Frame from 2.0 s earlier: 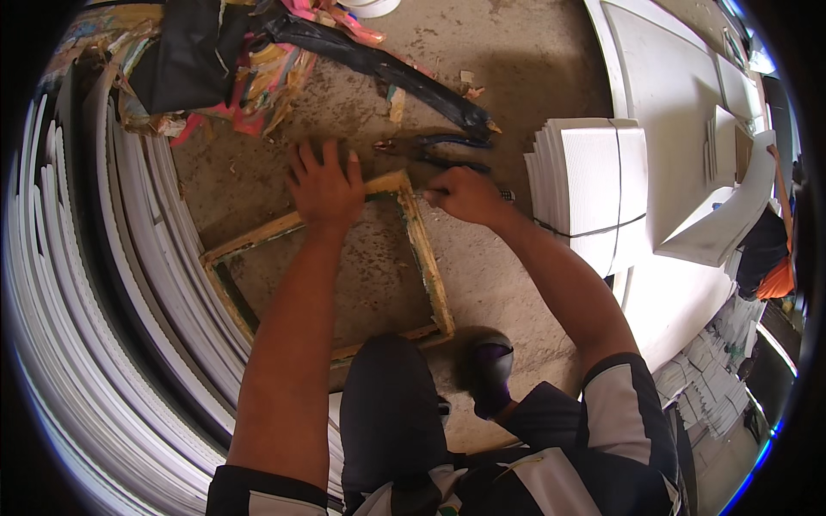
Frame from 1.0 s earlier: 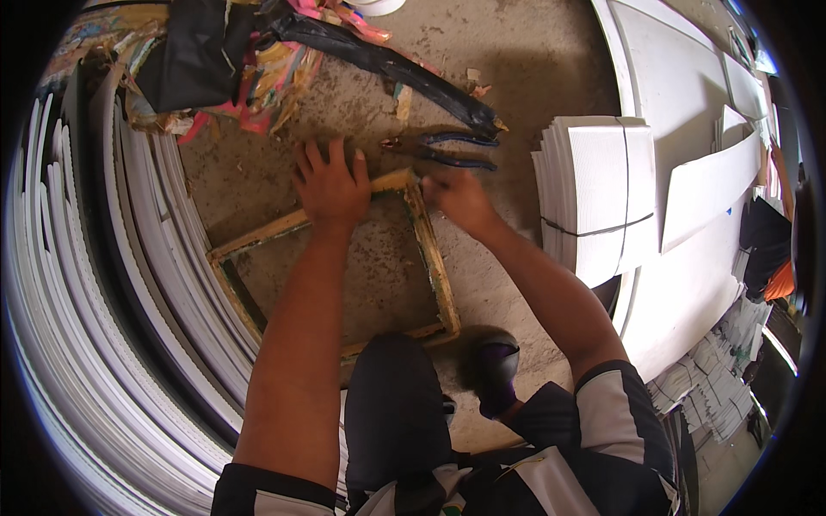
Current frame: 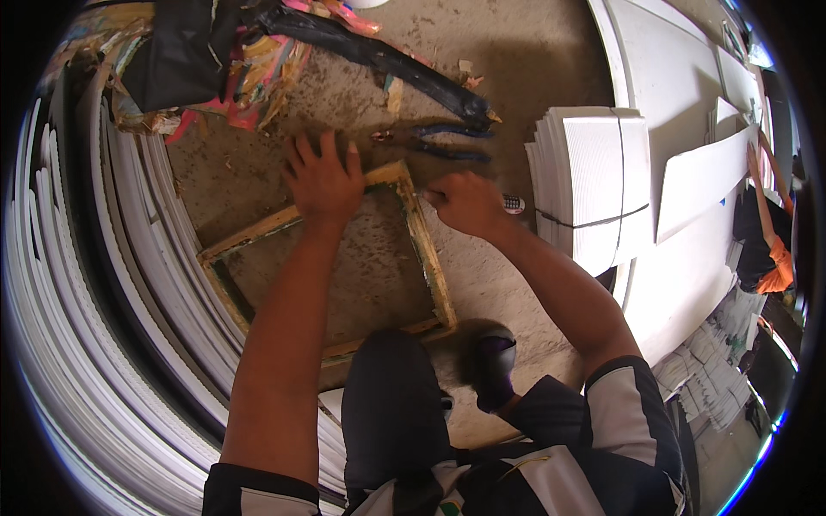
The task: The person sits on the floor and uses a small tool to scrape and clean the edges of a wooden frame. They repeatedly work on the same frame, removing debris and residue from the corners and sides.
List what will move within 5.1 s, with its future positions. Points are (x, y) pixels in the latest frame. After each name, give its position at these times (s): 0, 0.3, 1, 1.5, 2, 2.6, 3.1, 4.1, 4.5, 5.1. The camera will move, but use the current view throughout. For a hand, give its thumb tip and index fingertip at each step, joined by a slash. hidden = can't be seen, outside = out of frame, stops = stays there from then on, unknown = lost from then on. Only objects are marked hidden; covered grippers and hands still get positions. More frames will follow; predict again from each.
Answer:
small scraping tool with black-and-white checkered handle: (475, 200) (477, 196) (481, 208) (483, 215) (478, 215) (454, 214) (479, 226) (480, 211) (481, 227) (475, 215)
right hand: (440, 199)/(436, 199) (435, 199)/(439, 202) (440, 196)/(443, 200) (439, 212)/(440, 212) (428, 219)/(439, 220) (427, 205)/(431, 209) (441, 216)/(448, 217) (447, 213)/(443, 215) (446, 225)/(444, 225) (440, 229)/(439, 229)

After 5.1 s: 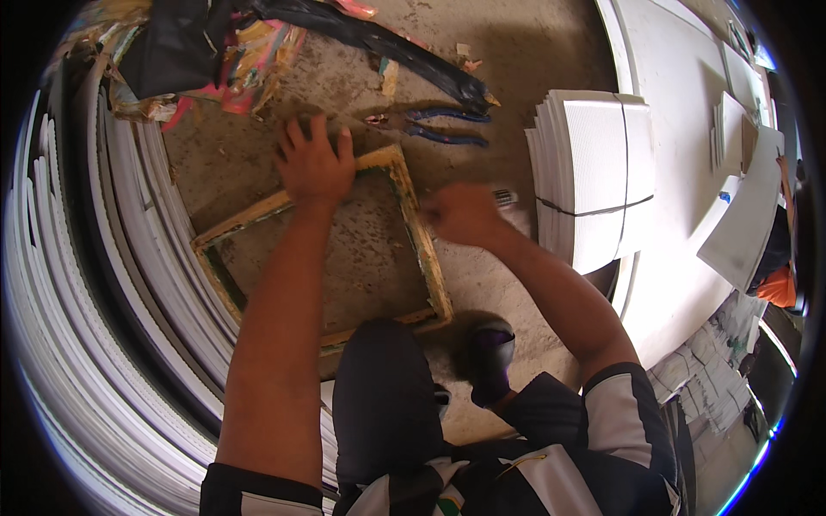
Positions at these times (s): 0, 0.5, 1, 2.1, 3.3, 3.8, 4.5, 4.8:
small scraping tool with black-and-white checkered handle: (472, 203) (478, 204) (482, 215) (489, 213) (477, 224) (484, 234) (483, 228) (481, 221)
right hand: (436, 217)/(436, 217) (435, 211)/(443, 211) (440, 215)/(442, 216) (451, 217)/(452, 215) (436, 229)/(440, 225) (445, 228)/(451, 231) (447, 233)/(447, 230) (448, 229)/(443, 226)

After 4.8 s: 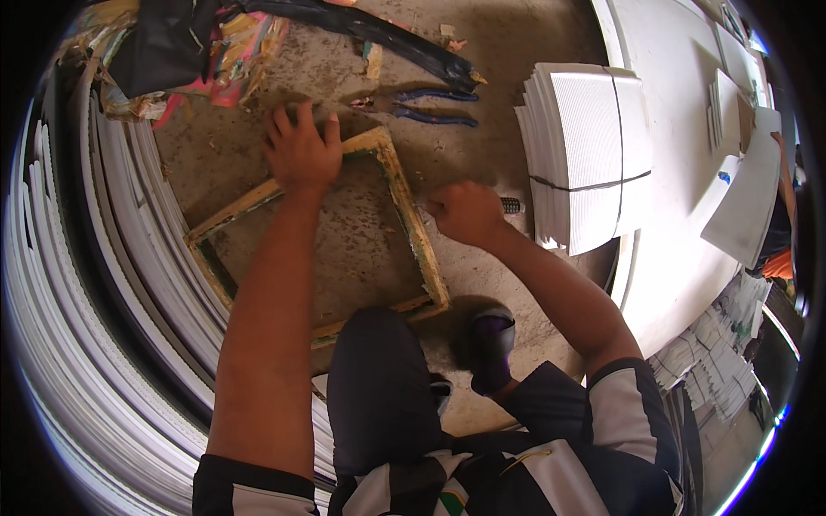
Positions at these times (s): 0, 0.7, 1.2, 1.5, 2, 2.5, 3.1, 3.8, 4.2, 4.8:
small scraping tool with black-and-white checkered handle: (475, 204) (482, 202) (480, 219) (481, 222) (472, 219) (484, 224) (484, 228) (480, 214) (480, 214) (456, 222)
right hand: (441, 212)/(437, 210) (438, 202)/(440, 201) (440, 224)/(439, 221) (442, 226)/(442, 222) (445, 221)/(440, 221) (444, 230)/(444, 230) (440, 226)/(445, 227) (442, 221)/(445, 222) (444, 224)/(445, 224) (426, 224)/(431, 231)

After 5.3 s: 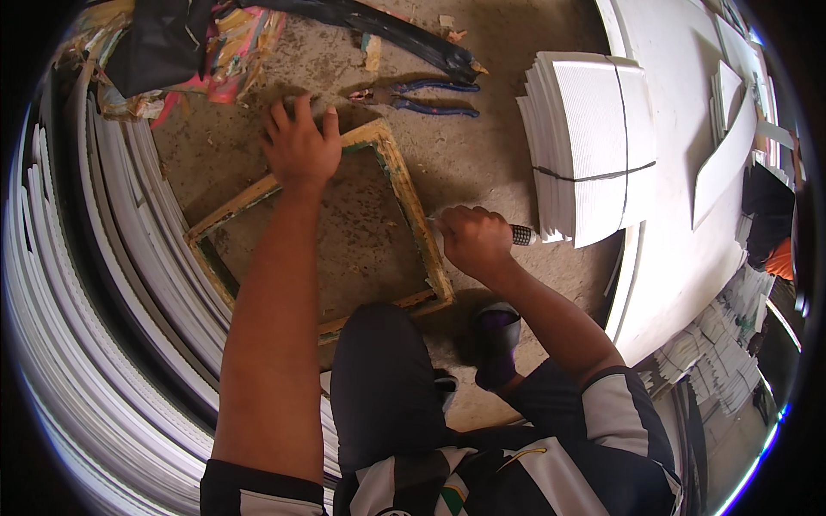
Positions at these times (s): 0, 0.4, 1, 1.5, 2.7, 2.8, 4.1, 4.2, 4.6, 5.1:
small scraping tool with black-and-white checkered handle: (485, 228) (487, 224) (483, 217) (471, 196) (483, 213) (484, 211) (485, 210) (483, 209) (482, 203) (477, 188)
left hand: (328, 111)/(303, 96) (327, 110)/(302, 95) (323, 108)/(299, 95) (332, 142)/(306, 132) (419, 230)/(399, 213) stops
right hand: (443, 223)/(450, 226) (445, 228)/(449, 228) (436, 222)/(444, 222) (420, 213)/(425, 207) (437, 208)/(441, 206) (437, 207)/(442, 206) (433, 221)/(444, 212) (434, 217)/(441, 208) (434, 210)/(436, 204) (434, 207)/(436, 198)

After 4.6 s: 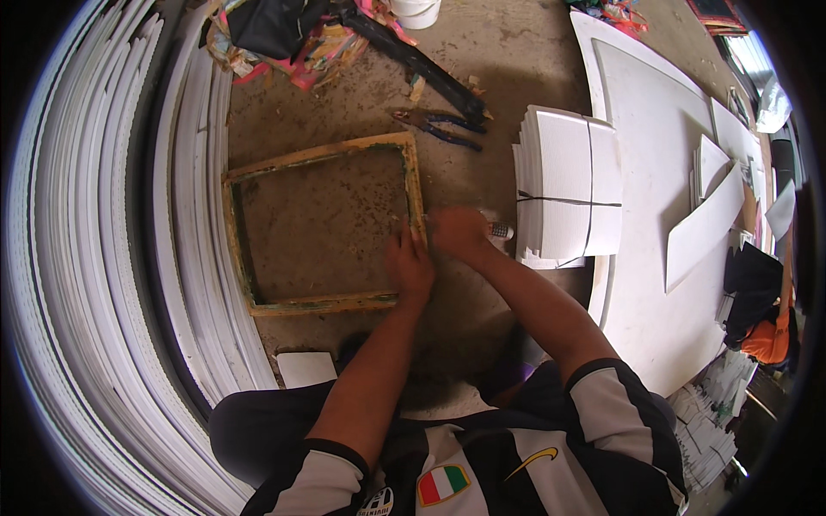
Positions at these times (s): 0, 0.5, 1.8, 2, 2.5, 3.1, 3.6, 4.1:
small scraping tool with black-and-white checkered handle: (472, 227) (471, 214) (472, 233) (474, 235) (473, 234) (475, 222) (455, 223) (477, 234)

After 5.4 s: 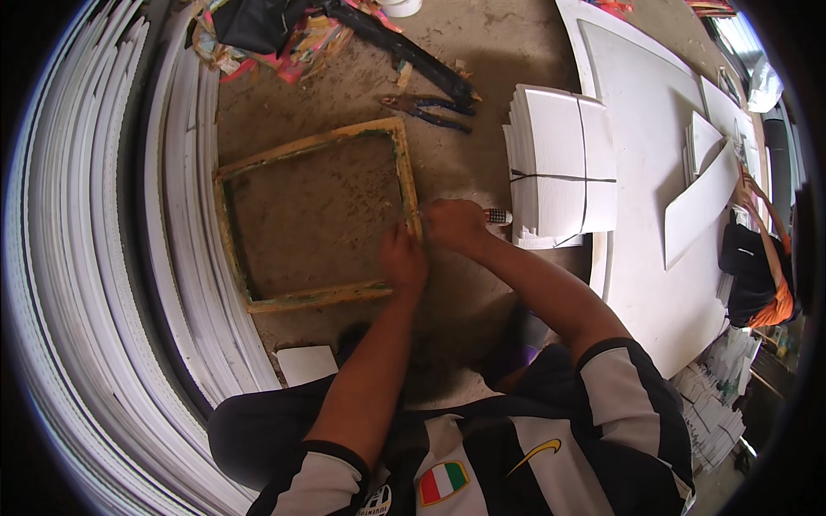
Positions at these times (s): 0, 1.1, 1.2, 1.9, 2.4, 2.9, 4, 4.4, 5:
small scraping tool with black-and-white checkered handle: (471, 217) (471, 231) (471, 231) (472, 223) (449, 215) (475, 232) (461, 256) (470, 245) (474, 248)
right hand: (425, 221)/(433, 219) (431, 222)/(437, 225) (431, 222)/(437, 226) (434, 223)/(434, 219) (423, 219)/(426, 218) (432, 233)/(437, 233) (424, 224)/(428, 239) (432, 231)/(438, 231) (430, 242)/(436, 242)

